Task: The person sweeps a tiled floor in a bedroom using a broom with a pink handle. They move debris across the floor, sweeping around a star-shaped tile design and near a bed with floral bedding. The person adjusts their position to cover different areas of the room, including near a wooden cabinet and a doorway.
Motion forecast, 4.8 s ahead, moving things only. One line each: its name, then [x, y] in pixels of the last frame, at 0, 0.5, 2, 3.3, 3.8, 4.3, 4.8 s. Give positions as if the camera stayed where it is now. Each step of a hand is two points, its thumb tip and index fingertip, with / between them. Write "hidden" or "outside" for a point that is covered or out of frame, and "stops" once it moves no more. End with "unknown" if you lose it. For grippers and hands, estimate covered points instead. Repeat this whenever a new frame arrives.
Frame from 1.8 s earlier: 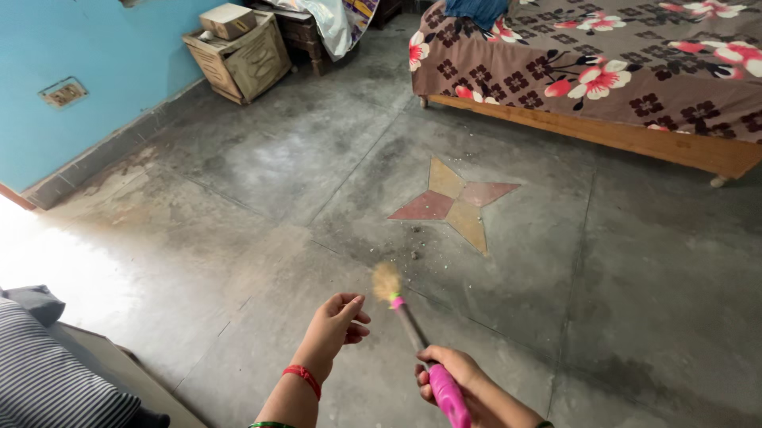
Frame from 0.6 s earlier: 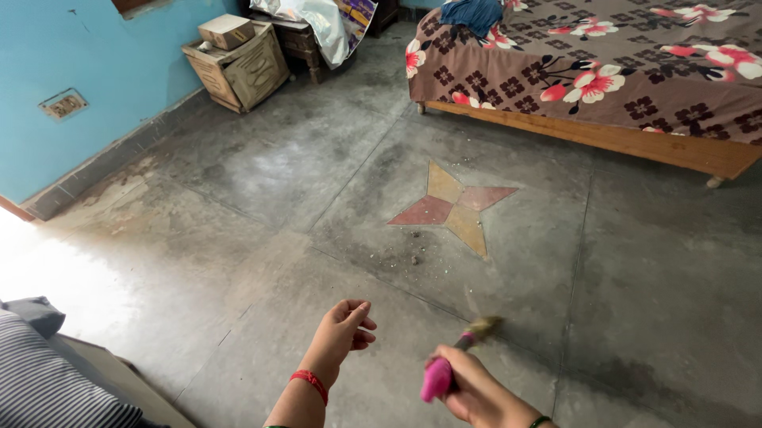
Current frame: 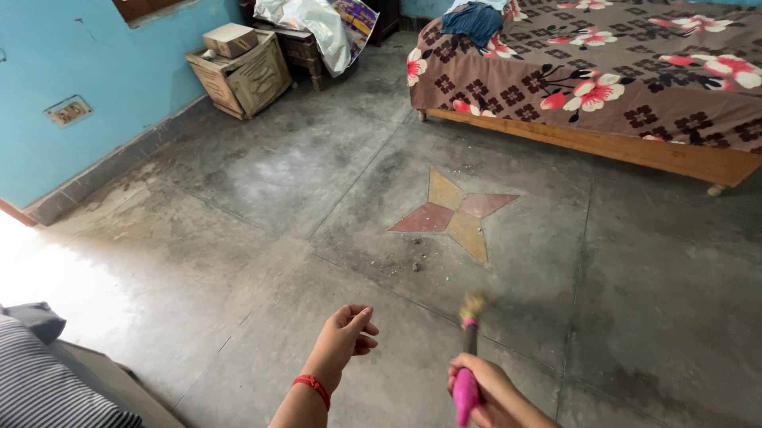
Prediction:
grass broom with pink handle: [469, 342] [445, 335] [398, 338] [465, 341] [457, 372] [490, 339] [506, 330]
left hand: [366, 308]/[373, 316] [361, 311]/[368, 316] [328, 321]/[336, 325] [361, 314]/[369, 320] [398, 301]/[403, 306] [395, 305]/[401, 310] [412, 289]/[415, 296]
right hand: [455, 361]/[456, 367] [458, 365]/[463, 364] [409, 360]/[412, 362] [473, 368]/[475, 371] [509, 401]/[489, 374] [513, 381]/[512, 365] [496, 347]/[500, 355]

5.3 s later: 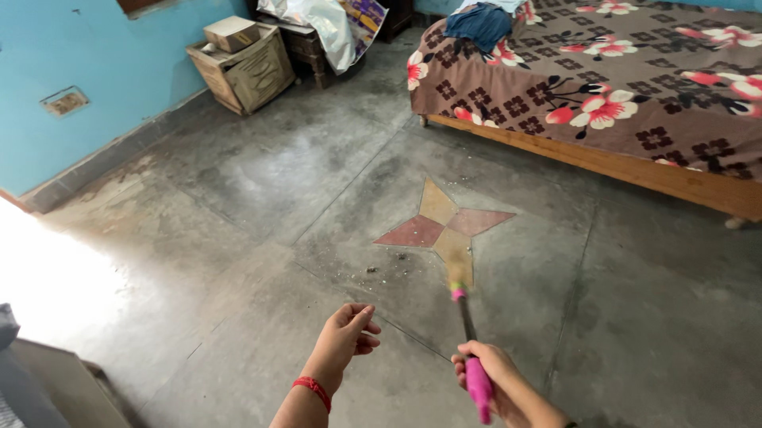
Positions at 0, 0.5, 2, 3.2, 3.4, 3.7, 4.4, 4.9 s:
grass broom with pink handle: [467, 323] [462, 327] [428, 291] [459, 249] [488, 251] [470, 251] [484, 245] [525, 231]
left hand: [368, 307]/[375, 314] [382, 295]/[388, 301] [342, 236]/[349, 245] [370, 212]/[377, 221] [386, 210]/[392, 220] [404, 210]/[408, 218] [432, 203]/[435, 212] [438, 203]/[442, 212]
right hand: [463, 346]/[462, 355] [479, 348]/[482, 357] [431, 315]/[437, 319] [453, 274]/[456, 278] [475, 269]/[476, 274] [485, 273]/[490, 274] [503, 267]/[503, 261] [513, 253]/[514, 258]

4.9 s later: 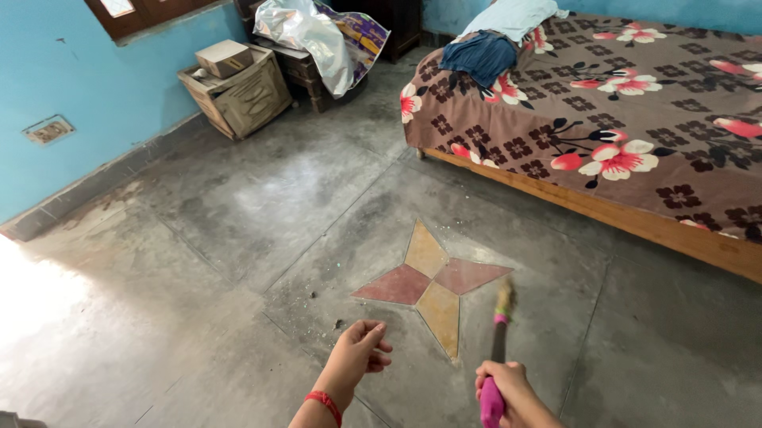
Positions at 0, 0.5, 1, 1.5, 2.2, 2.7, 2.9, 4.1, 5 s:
grass broom with pink handle: [499, 344] [451, 325] [465, 327] [466, 281] [451, 276] [459, 288] [443, 283] [481, 271] [505, 267]
left hand: [379, 326]/[386, 332] [378, 309]/[385, 316] [378, 271]/[385, 278] [375, 243]/[381, 252] [376, 239]/[383, 246] [370, 238]/[377, 248] [379, 236]/[385, 243] [410, 218]/[414, 225] [413, 212]/[415, 222]
right hand: [482, 371]/[484, 378] [467, 362]/[468, 350] [472, 356]/[478, 354] [455, 303]/[459, 310] [466, 298]/[471, 296] [462, 311]/[464, 309] [459, 309]/[464, 303] [527, 280]/[523, 270] [552, 264]/[545, 260]

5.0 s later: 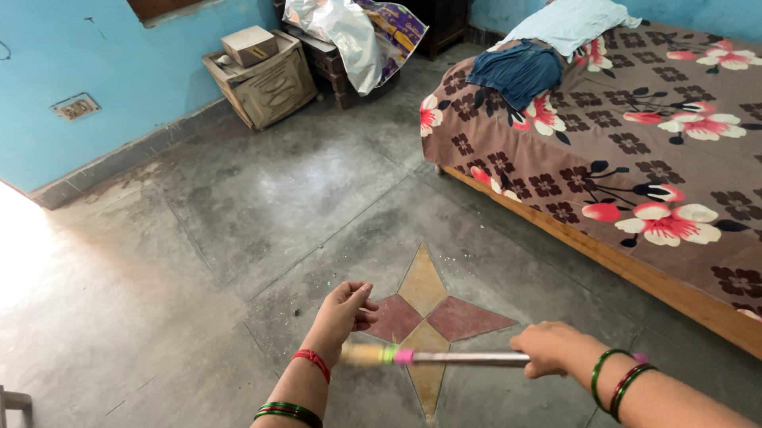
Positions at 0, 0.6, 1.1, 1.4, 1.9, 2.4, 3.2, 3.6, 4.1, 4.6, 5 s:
grass broom with pink handle: [476, 358] [473, 331] [444, 375] [442, 329] [454, 327] [485, 333] [479, 329] [496, 339] [510, 328] [481, 311] [438, 331]
left hand: [367, 284]/[373, 291] [360, 286]/[367, 291] [339, 286]/[348, 292] [326, 289]/[334, 294] [324, 286]/[331, 291] [338, 282]/[345, 287] [340, 286]/[348, 293] [351, 284]/[359, 290] [352, 283]/[360, 291] [346, 287]/[354, 294] [333, 291]/[341, 299]
right hand: [533, 371]/[527, 358] [516, 354]/[513, 340] [494, 376]/[492, 362] [485, 348]/[484, 334] [496, 343]/[497, 330] [538, 341]/[537, 329] [514, 354]/[516, 342] [538, 364]/[542, 350] [551, 354]/[557, 346] [487, 337]/[495, 350] [424, 347]/[429, 355]

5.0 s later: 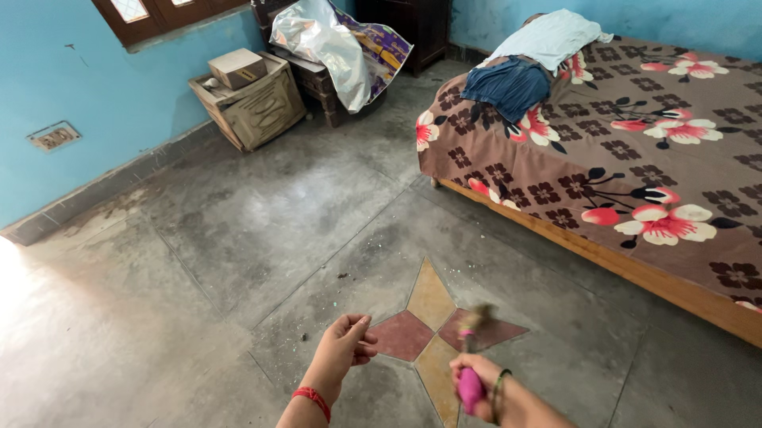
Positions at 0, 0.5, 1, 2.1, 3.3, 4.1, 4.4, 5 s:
grass broom with pink handle: [468, 348] [452, 345] [419, 346] [513, 324] [509, 293] [517, 306] [523, 292] [573, 269]
left hand: [364, 317]/[371, 325] [334, 324]/[342, 328] [308, 329]/[319, 332] [380, 290]/[386, 296] [432, 268]/[435, 276] [453, 271]/[456, 279] [469, 262]/[471, 270] [476, 231]/[479, 240]
right hand: [455, 366]/[461, 374] [437, 371]/[441, 379] [422, 378]/[429, 378] [492, 339]/[495, 343] [521, 319]/[524, 321] [530, 328]/[535, 332] [536, 320]/[537, 318] [562, 279]/[566, 282]

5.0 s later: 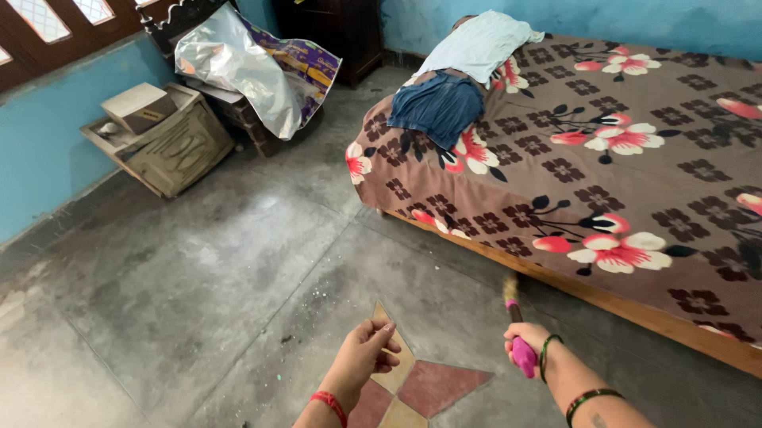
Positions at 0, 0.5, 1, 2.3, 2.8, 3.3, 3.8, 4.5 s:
grass broom with pink handle: [517, 319] [443, 309] [478, 326] [450, 352] [404, 359] [362, 381] [360, 383] [405, 385]
left hand: [388, 324]/[395, 329] [342, 316]/[350, 322] [360, 312]/[368, 319] [324, 374]/[335, 375] [288, 394]/[301, 392] [241, 396]/[258, 394] [210, 403]/[229, 401] [230, 389]/[246, 387]
right hand: [506, 331]/[511, 335] [462, 338]/[464, 315] [483, 363]/[494, 343] [452, 383]/[459, 385] [415, 390]/[421, 388] [387, 416]/[390, 408] [364, 419]/[374, 409] outside/[430, 402]

